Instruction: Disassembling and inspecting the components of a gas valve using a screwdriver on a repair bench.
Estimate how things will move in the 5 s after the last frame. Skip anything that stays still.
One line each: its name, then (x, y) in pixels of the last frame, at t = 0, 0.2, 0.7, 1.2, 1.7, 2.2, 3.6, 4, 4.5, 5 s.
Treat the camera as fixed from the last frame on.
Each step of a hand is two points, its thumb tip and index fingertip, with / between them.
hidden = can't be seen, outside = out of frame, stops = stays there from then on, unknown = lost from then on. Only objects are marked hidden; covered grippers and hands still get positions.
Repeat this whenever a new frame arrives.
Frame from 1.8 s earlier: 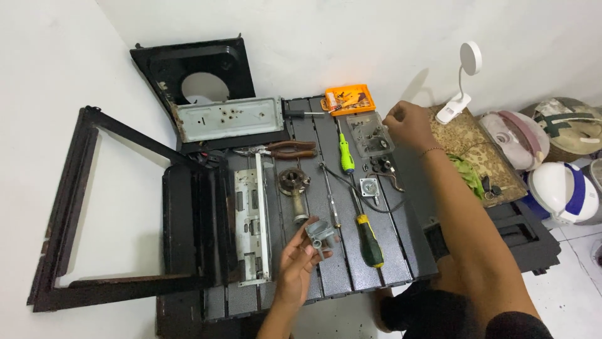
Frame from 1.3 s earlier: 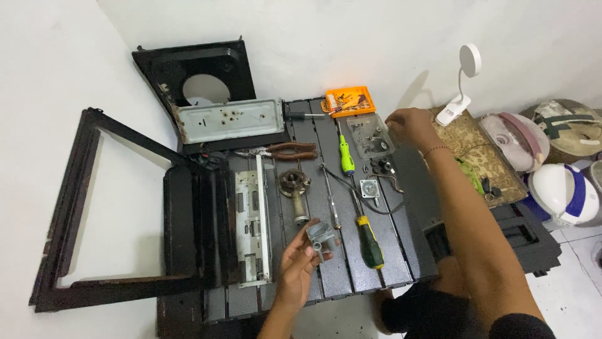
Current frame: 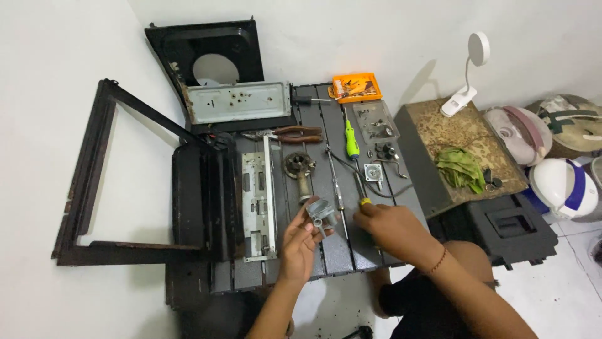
gray metal gas valve body: (322, 214) (322, 215) (323, 212) (321, 212) (321, 212) (321, 212) (327, 217) (332, 221) (330, 216) (328, 214)
left hand: (311, 226)/(315, 198) (314, 226)/(316, 199) (314, 225)/(317, 199) (313, 225)/(316, 199) (313, 225)/(315, 199) (314, 225)/(316, 199) (322, 220)/(321, 208) (325, 223)/(333, 211) (320, 220)/(324, 222) (319, 220)/(325, 219)
right hand: (373, 228)/(363, 223) (369, 230)/(364, 232) (383, 163)/(380, 159) (392, 113)/(393, 122) (383, 118)/(390, 118) (391, 112)/(388, 123) (341, 241)/(333, 239) (337, 255)/(329, 253) (328, 254)/(322, 247) (326, 257)/(322, 247)

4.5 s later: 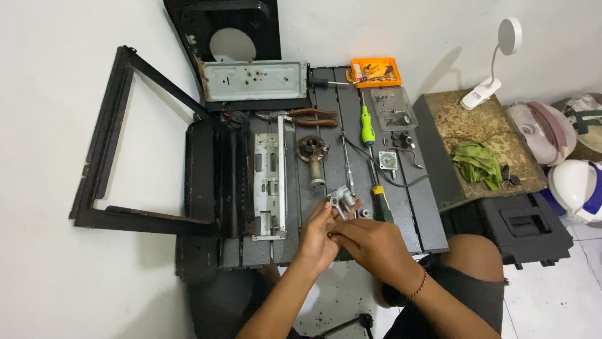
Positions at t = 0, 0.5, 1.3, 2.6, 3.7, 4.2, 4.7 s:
left hand: (331, 203)/(336, 205) (330, 202)/(336, 201) (331, 202)/(340, 191) (334, 203)/(337, 188) (335, 203)/(337, 194) (334, 203)/(339, 192) (329, 202)/(337, 188)
right hand: (337, 236)/(332, 229) (336, 238)/(332, 229) (340, 232)/(333, 226) (345, 206)/(339, 201) (349, 206)/(343, 205) (355, 205)/(346, 202) (342, 237)/(333, 227)

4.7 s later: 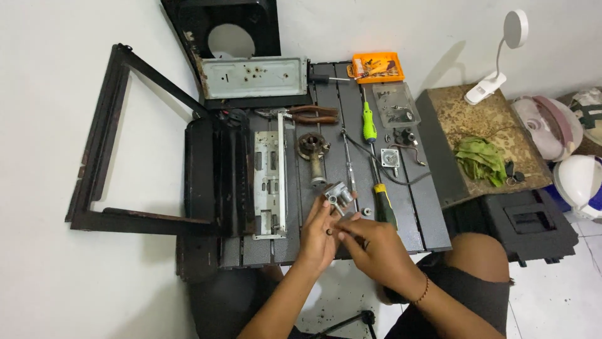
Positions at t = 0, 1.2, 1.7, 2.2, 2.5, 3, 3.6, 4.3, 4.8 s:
tiny dark valve insert: (329, 232) hidden (341, 225) (342, 208) (343, 208) (346, 206) (345, 206) hidden hidden
left hand: (329, 202)/(337, 187) (327, 205)/(337, 193) (328, 205)/(329, 187) (335, 209)/(330, 188) (337, 210)/(332, 189) (340, 211)/(335, 190) (339, 211)/(335, 191) (334, 208)/(329, 193) (337, 209)/(323, 188)
right hand: (342, 237)/(334, 227) (335, 233)/(328, 224) (344, 227)/(341, 224) (345, 208)/(342, 203) (346, 209)/(347, 202) (350, 209)/(351, 201) (349, 207)/(345, 200) (350, 212)/(343, 208) (347, 210)/(345, 208)

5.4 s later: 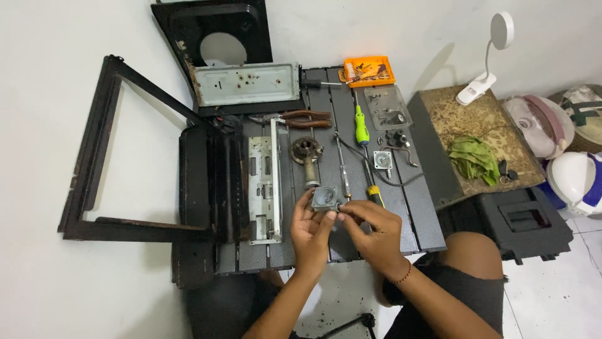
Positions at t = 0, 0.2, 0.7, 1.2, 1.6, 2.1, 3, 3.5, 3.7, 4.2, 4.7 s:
small round silver valve cap: hidden hidden hidden hidden hidden (362, 214) (362, 214) (362, 214) (362, 214) (353, 208) (344, 202)
left hand: (334, 214)/(312, 192) (335, 214)/(312, 193) (338, 216)/(311, 192) (336, 218)/(324, 191) (315, 210)/(325, 196) (315, 203)/(329, 199) (316, 205)/(322, 204) (318, 209)/(326, 197) (319, 208)/(324, 196) (311, 205)/(320, 194) (320, 207)/(325, 203)
right hand: (340, 212)/(340, 209) (342, 212)/(343, 208) (341, 211)/(342, 204) (340, 218)/(337, 219) (346, 214)/(348, 206) (344, 204)/(346, 198) (345, 202)/(342, 194) (363, 195)/(361, 188) (374, 185)/(373, 178) (365, 220)/(363, 215) (343, 208)/(346, 195)

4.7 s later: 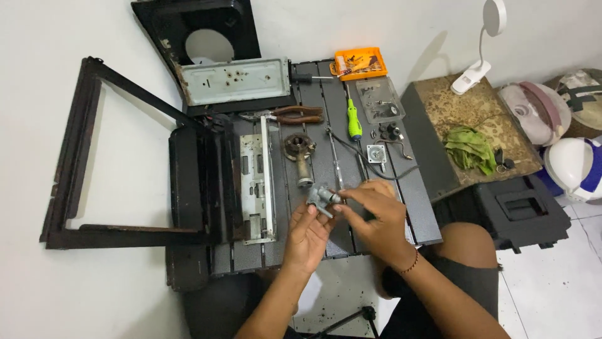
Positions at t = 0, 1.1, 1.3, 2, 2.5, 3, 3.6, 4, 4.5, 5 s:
gray metal gas valve body: (320, 199) (317, 198) (321, 200) (322, 200) (320, 200) (318, 199) (317, 197) (330, 201) (333, 204) (333, 204)
small round silver valve cap: (336, 199) (352, 194) (353, 198) (357, 198) (358, 207) (358, 214) hidden hidden hidden hidden
left hand: (313, 204)/(318, 200) (307, 204)/(315, 196) (313, 207)/(317, 195) (317, 211)/(317, 193) (316, 210)/(314, 193) (310, 206)/(314, 192) (307, 204)/(311, 199) (333, 211)/(327, 197) (326, 211)/(332, 197) (334, 213)/(334, 199)
right hand: (336, 205)/(338, 191) (350, 198)/(353, 187) (350, 204)/(351, 194) (355, 205)/(359, 193) (363, 218)/(355, 210) (361, 221)/(356, 209) (349, 208)/(348, 197) (339, 211)/(332, 207) (338, 210)/(335, 210) (340, 211)/(337, 210)

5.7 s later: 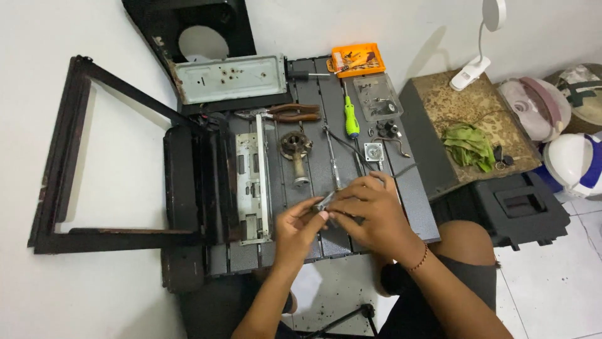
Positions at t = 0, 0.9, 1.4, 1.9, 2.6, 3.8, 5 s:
right hand: (330, 213)/(328, 210) (337, 212)/(329, 197) (335, 211)/(330, 201) (333, 212)/(330, 212) (334, 217)/(340, 189) (336, 212)/(337, 192) (327, 202)/(325, 200)

